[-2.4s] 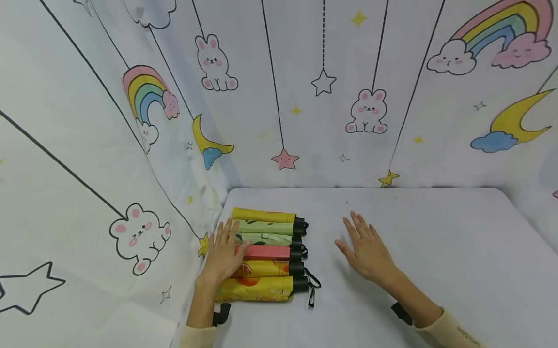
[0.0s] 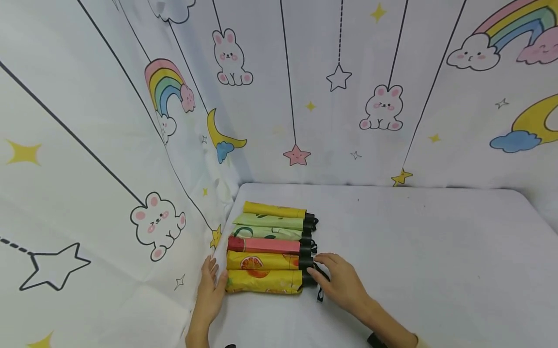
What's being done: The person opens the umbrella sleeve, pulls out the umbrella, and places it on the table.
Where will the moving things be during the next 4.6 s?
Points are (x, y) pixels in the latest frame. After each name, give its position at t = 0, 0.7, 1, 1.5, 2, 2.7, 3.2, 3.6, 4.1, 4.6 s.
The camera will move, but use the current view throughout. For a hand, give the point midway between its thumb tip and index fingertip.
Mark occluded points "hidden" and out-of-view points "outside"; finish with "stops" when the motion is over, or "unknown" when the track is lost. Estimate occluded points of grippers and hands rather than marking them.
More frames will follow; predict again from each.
left hand: (218, 264) (221, 275) (220, 277) (220, 280) (218, 280) (213, 280) stops
right hand: (313, 267) (312, 274) (311, 278) (314, 281) (311, 283) (305, 284) (305, 283) (307, 282) (311, 279) (316, 280)

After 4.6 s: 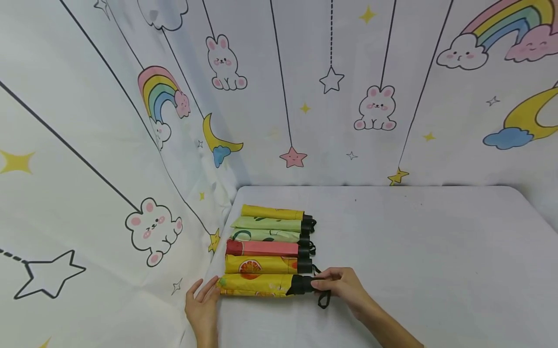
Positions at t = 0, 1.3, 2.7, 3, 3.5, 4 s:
black folding umbrella with yellow tip: (303, 284) (311, 285) (323, 287) (326, 287) (334, 287) (346, 289)
right hand: (315, 282) (335, 282) (362, 285) (369, 288) (380, 288) (393, 290)

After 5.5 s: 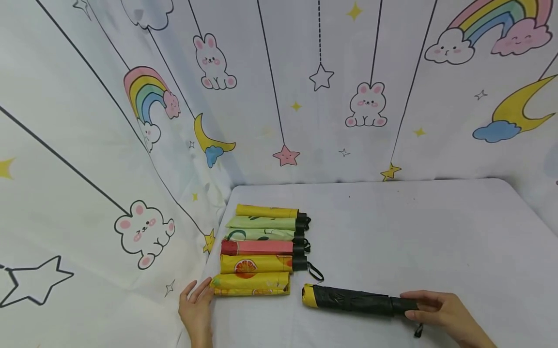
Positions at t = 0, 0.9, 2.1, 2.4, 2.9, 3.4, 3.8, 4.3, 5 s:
left hand: (201, 284) (204, 281) (212, 257) (213, 257) stops
right hand: (409, 305) (395, 304) (328, 263) (315, 265) (303, 265) (303, 264) (305, 264) (305, 269) (301, 263)

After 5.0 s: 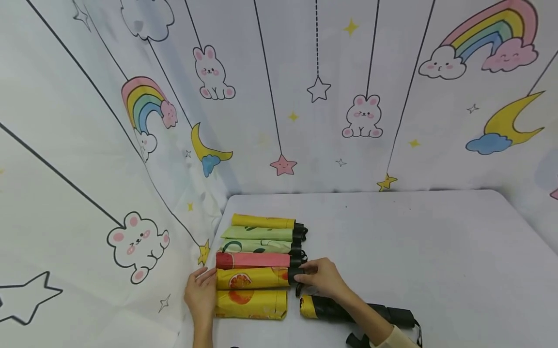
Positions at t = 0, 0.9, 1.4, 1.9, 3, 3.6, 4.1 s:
black folding umbrella with yellow tip and streak: (295, 276) (295, 276) (295, 274) (296, 272) (304, 271) (309, 273) (313, 273)
right hand: (298, 275) (299, 274) (301, 271) (305, 269) (321, 268) (328, 269) (337, 271)

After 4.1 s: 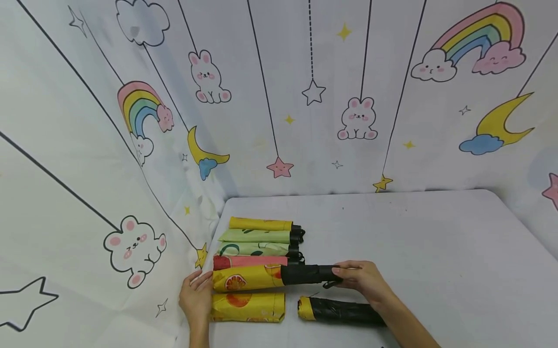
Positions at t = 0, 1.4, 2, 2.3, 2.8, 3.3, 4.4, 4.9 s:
black folding umbrella with yellow tip and streak: (310, 275) (320, 273) (326, 273) (331, 273) (340, 273) (348, 284) (346, 289) (338, 289)
left hand: (206, 275) (205, 276) (205, 276) (205, 276) (205, 276) (205, 275) (204, 266) (206, 254)
right hand: (334, 272) (352, 273) (364, 274) (371, 274) (385, 276) (393, 286) (384, 289) (363, 272)

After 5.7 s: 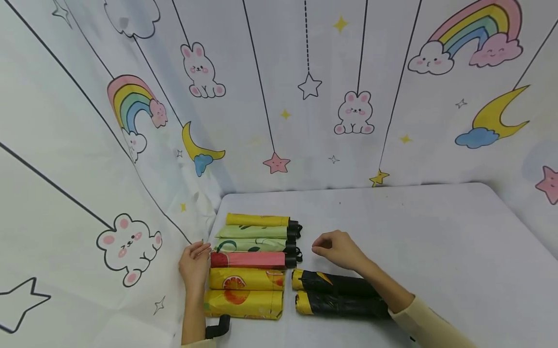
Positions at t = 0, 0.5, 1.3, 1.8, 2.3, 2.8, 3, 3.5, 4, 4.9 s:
black-handled folding umbrella: (291, 259) (291, 259) (290, 260) (288, 260) (286, 255) (280, 250) (280, 250) (282, 249) (284, 248) (292, 247)
right hand: (315, 250) (302, 253) (298, 267) (293, 265) (290, 257) (282, 247) (284, 245) (287, 243) (293, 242) (306, 240)

